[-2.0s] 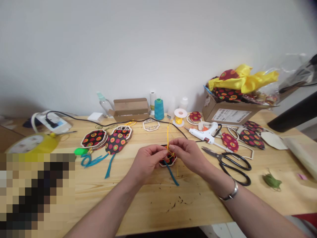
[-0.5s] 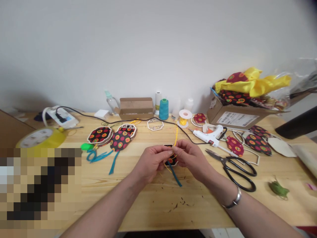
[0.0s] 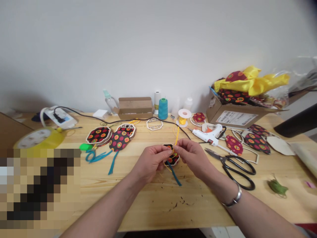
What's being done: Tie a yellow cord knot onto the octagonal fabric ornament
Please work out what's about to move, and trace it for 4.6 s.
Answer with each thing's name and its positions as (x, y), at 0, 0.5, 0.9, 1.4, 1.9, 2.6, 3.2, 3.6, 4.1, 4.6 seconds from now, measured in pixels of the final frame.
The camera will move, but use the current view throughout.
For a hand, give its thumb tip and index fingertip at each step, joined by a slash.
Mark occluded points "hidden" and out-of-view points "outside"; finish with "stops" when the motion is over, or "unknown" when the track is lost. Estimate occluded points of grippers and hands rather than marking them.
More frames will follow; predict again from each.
yellow cord: (175, 146) (174, 147) (176, 146) (177, 145) (177, 145) (175, 146) (171, 147) (168, 147) (166, 143) (174, 145)
left hand: (174, 150)/(174, 155) (173, 151)/(173, 156) (173, 150)/(173, 154) (177, 159)/(175, 163) (178, 157)/(171, 153) (174, 152)/(175, 156) (172, 149)/(172, 153) (169, 146)/(169, 148) (167, 144)/(167, 145) (174, 150)/(176, 152)
right hand: (173, 146)/(176, 152) (172, 149)/(177, 154) (175, 146)/(178, 153) (175, 143)/(179, 151) (173, 145)/(178, 152) (172, 148)/(176, 153) (174, 146)/(172, 151) (173, 153)/(172, 158) (171, 159)/(171, 162) (173, 145)/(172, 150)

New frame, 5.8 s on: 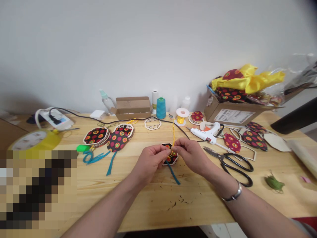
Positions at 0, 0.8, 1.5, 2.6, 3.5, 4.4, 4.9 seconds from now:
yellow cord: (173, 146) (175, 145) (174, 146) (173, 145) (172, 147) (164, 144) (168, 145)
left hand: (172, 150)/(173, 155) (177, 160)/(175, 164) (178, 163)/(176, 167) (175, 155)/(172, 152) (172, 153)/(173, 155) (165, 145)/(166, 147) (169, 148)/(170, 149)
right hand: (173, 147)/(176, 153) (174, 144)/(178, 151) (175, 144)/(176, 150) (171, 147)/(176, 154) (170, 149)/(173, 154) (168, 165)/(166, 168) (172, 143)/(170, 146)

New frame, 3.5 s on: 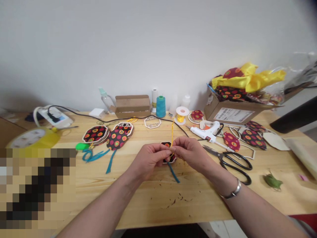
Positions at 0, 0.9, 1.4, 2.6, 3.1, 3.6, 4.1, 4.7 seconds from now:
yellow cord: (171, 145) (164, 143) (168, 143) (172, 144) (173, 143) (175, 140) (173, 143) (174, 143)
left hand: (172, 151)/(173, 153) (164, 143)/(166, 145) (168, 146)/(170, 147) (171, 148)/(172, 151) (171, 148)/(172, 150) (175, 156)/(174, 161) (175, 153)/(170, 154) (174, 150)/(174, 148)
right hand: (170, 147)/(173, 152) (168, 163)/(166, 166) (172, 141)/(170, 144) (170, 147)/(172, 150) (173, 144)/(176, 151) (175, 141)/(178, 147) (172, 143)/(175, 150) (173, 142)/(175, 149)

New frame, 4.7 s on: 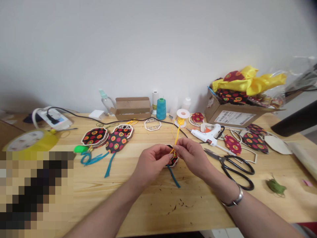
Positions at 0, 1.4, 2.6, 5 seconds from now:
left hand: (175, 154)/(175, 152) (175, 159)/(176, 161) (173, 154)/(176, 156) (171, 152)/(173, 155)
right hand: (174, 146)/(176, 153) (174, 145)/(178, 152) (171, 150)/(174, 154) (204, 162)/(197, 165)

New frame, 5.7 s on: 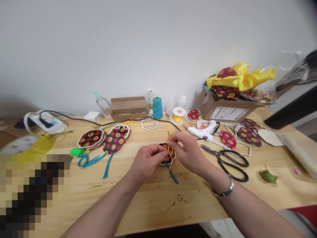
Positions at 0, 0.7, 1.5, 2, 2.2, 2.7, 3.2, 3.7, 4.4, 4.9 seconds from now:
yellow cord: (168, 145) (161, 145) (164, 145) (168, 143) (169, 143) (171, 143) (169, 145) (171, 144) (172, 142) (169, 143)
left hand: (170, 152)/(171, 156) (163, 145)/(165, 147) (165, 148)/(167, 149) (169, 152)/(172, 153) (169, 151)/(173, 152) (170, 151)/(172, 154) (169, 150)/(170, 154) (166, 148)/(168, 151) (171, 156)/(171, 157) (169, 150)/(170, 146)
right hand: (170, 142)/(172, 148) (168, 148)/(168, 154) (167, 141)/(165, 144) (165, 146)/(170, 151) (165, 145)/(171, 151) (167, 144)/(173, 150) (169, 149)/(170, 152) (172, 143)/(173, 148) (169, 141)/(173, 147) (167, 146)/(170, 151)

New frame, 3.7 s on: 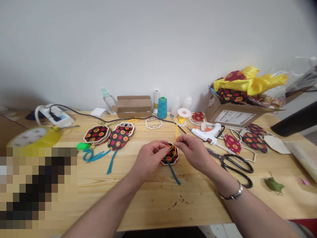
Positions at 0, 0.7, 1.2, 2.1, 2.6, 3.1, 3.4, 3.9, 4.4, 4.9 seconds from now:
yellow cord: (175, 144) (176, 142) (174, 143) (173, 145) (168, 145) (166, 144) (166, 143) (170, 144) (175, 142) (173, 145)
left hand: (170, 147)/(172, 150) (174, 156)/(175, 157) (173, 150)/(174, 146) (172, 150)/(173, 152) (170, 145)/(170, 147) (166, 143)/(167, 145) (166, 144)/(166, 144) (171, 147)/(172, 148) (174, 150)/(176, 151) (172, 148)/(175, 151)
right hand: (176, 143)/(177, 148) (174, 140)/(177, 147) (172, 145)/(174, 150) (170, 147)/(173, 152) (174, 146)/(173, 151) (167, 160)/(167, 166) (169, 156)/(172, 164) (171, 144)/(172, 148) (172, 144)/(177, 150) (172, 147)/(174, 151)

